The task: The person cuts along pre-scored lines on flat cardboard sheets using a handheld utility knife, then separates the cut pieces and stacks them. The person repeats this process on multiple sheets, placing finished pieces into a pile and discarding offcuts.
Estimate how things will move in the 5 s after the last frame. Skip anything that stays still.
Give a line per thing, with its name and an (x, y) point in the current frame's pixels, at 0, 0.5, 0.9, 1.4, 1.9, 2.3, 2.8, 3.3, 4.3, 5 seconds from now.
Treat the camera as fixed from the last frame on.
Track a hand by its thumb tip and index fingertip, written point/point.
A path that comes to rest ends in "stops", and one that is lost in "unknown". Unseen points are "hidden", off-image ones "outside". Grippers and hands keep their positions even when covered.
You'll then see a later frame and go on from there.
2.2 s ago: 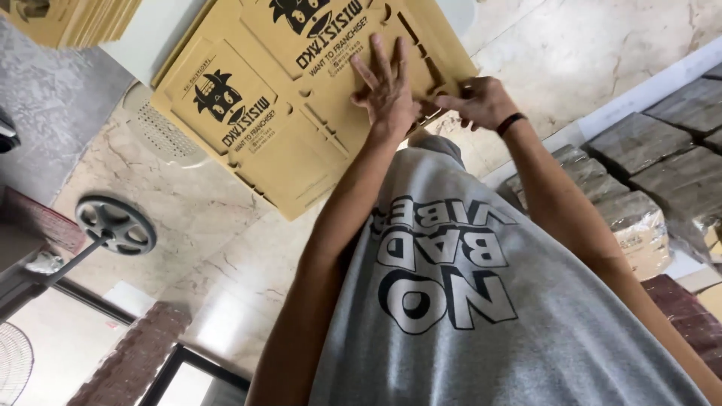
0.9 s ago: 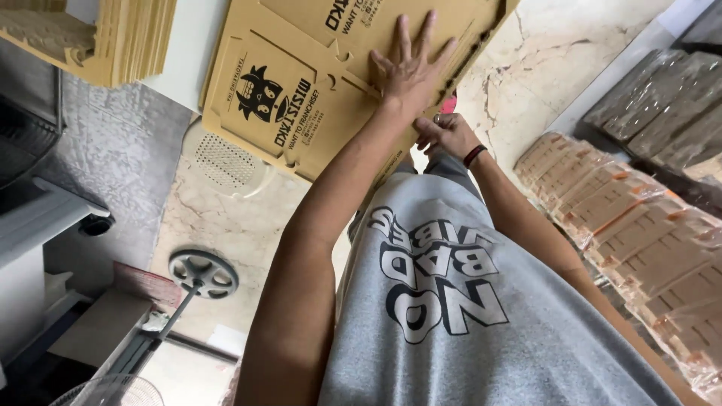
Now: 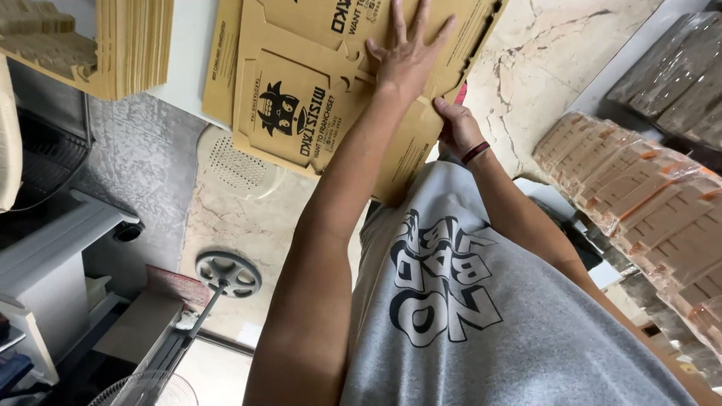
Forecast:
printed cardboard box blanks: (378, 32) (371, 16) outside outside outside outside outside hidden outside outside
die-cut cardboard sheet frames: (359, 77) (355, 66) (351, 64) (350, 57) (354, 55) (354, 41) (343, 48) stops
left hand: (396, 58)/(453, 18) (449, 72)/outside (425, 66)/outside (505, 27)/(479, 1) (492, 33)/(472, 53) (463, 57)/(464, 56) (483, 1)/outside outside outside outside
right hand: (435, 99)/(428, 109) (438, 83)/(448, 106) (437, 94)/(439, 110) (442, 97)/(447, 93) (488, 4)/(486, 15) outside/(500, 14) outside unknown

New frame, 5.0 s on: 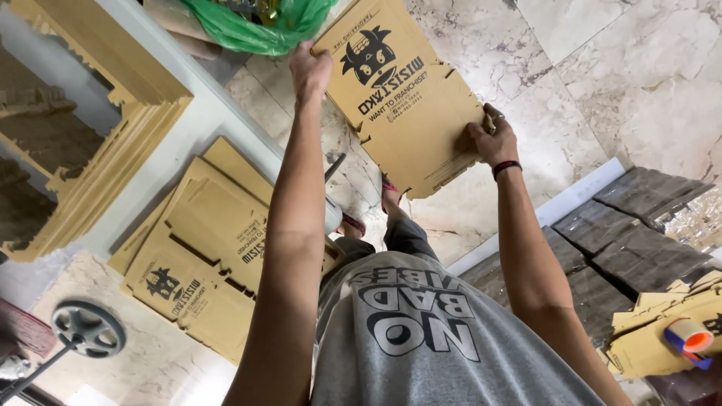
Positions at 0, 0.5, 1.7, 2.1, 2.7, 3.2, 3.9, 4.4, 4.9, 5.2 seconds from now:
printed cardboard box blanks: (404, 99) (406, 107) (361, 175) hidden hidden hidden hidden hidden hidden hidden
printed cardboard box blanks: (197, 302) (197, 302) (203, 301) (222, 273) (215, 280) stops
die-cut cardboard sheet frames: (226, 268) (226, 268) (226, 268) (247, 244) (249, 261) (246, 263) (246, 257) (250, 259) (243, 257) (241, 265)
left hand: (323, 55)/(312, 42) (327, 72)/(318, 51) (258, 336)/(240, 331) (230, 361)/(218, 350) (255, 314)/(209, 301) (256, 316)/(212, 299) (266, 316)/(267, 306) (262, 314)/(263, 312) (256, 314)/(260, 313) (259, 326)/(225, 297)
right hand: (475, 122)/(488, 105) (478, 133)/(504, 112) (398, 248)/(388, 254) (278, 308)/(284, 311) (257, 330)/(261, 328) (254, 332)/(270, 342) (257, 327)/(266, 324) (263, 326)/(269, 328) (242, 338)/(259, 327) (230, 344)/(251, 331)

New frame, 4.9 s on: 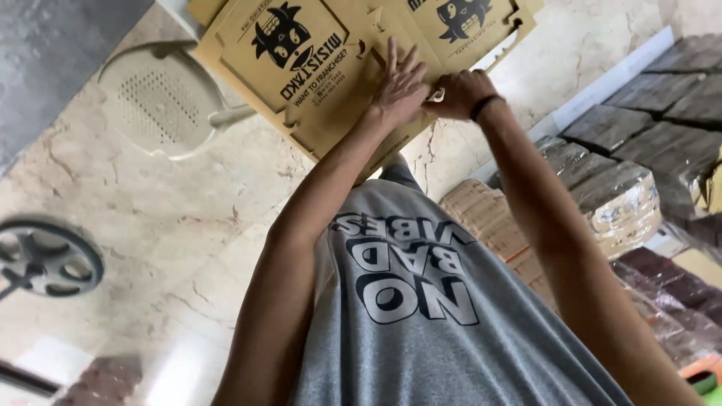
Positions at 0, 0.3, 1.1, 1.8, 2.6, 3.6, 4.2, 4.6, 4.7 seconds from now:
printed cardboard box blanks: (322, 77) (324, 87) (328, 93) (326, 95) (320, 104) (317, 104) (325, 107) stops
die-cut cardboard sheet frames: (381, 28) (380, 41) (382, 44) (391, 76) (379, 107) (390, 148) (402, 146) (356, 57) (357, 57)
left hand: (410, 100)/(418, 95) (408, 122)/(375, 68) (384, 112)/(382, 73) (366, 137)/(380, 103) (344, 146)/(387, 133) (351, 166)/(389, 135) (357, 160)/(395, 136) stops
right hand: (419, 108)/(432, 102) (408, 111)/(426, 103) (413, 117)/(429, 118) (415, 138)/(414, 150) (372, 159)/(370, 181) (362, 180)/(351, 198) (373, 174)/(360, 190) stops

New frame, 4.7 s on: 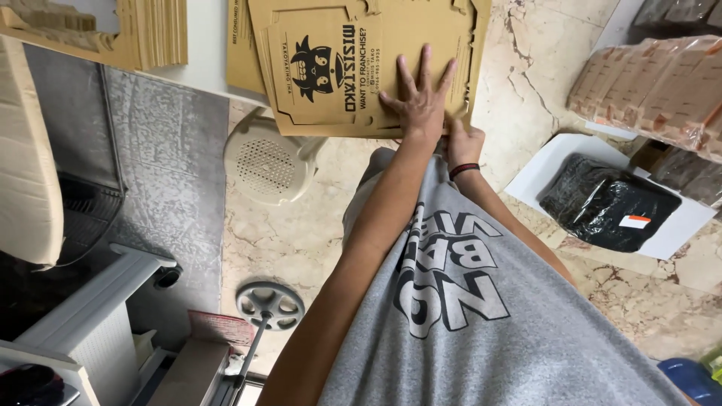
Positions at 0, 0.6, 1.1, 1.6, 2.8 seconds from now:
die-cut cardboard sheet frames: (372, 11) (385, 27) outside outside outside
left hand: (431, 112)/(455, 59) (433, 112)/(460, 56) (477, 108)/(465, 118) (472, 105)/(453, 134) (446, 136)/(444, 153)
right hand: (450, 114)/(452, 137) (457, 126)/(457, 148) (446, 153)/(449, 173) outside outside

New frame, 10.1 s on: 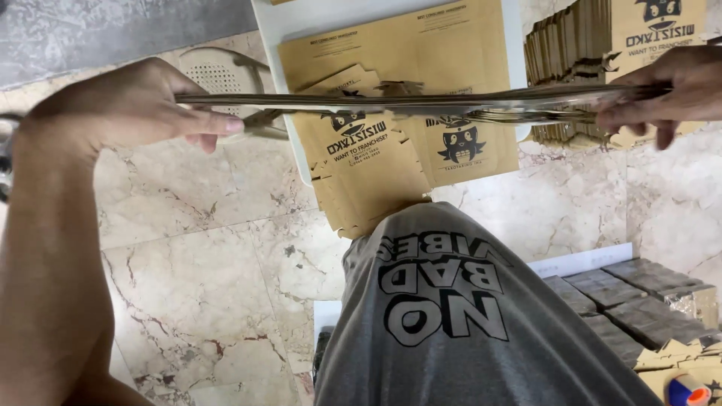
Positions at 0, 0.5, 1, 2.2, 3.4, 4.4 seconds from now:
die-cut cardboard sheet frames: (400, 104) (402, 66) (399, 89) (409, 122) (407, 132) (399, 120)
left hand: (240, 123)/(216, 147) (245, 58)/(224, 82) (320, 215)/(303, 207) (311, 160)/(312, 118) (304, 149)/(308, 129) (302, 145)/(309, 131)

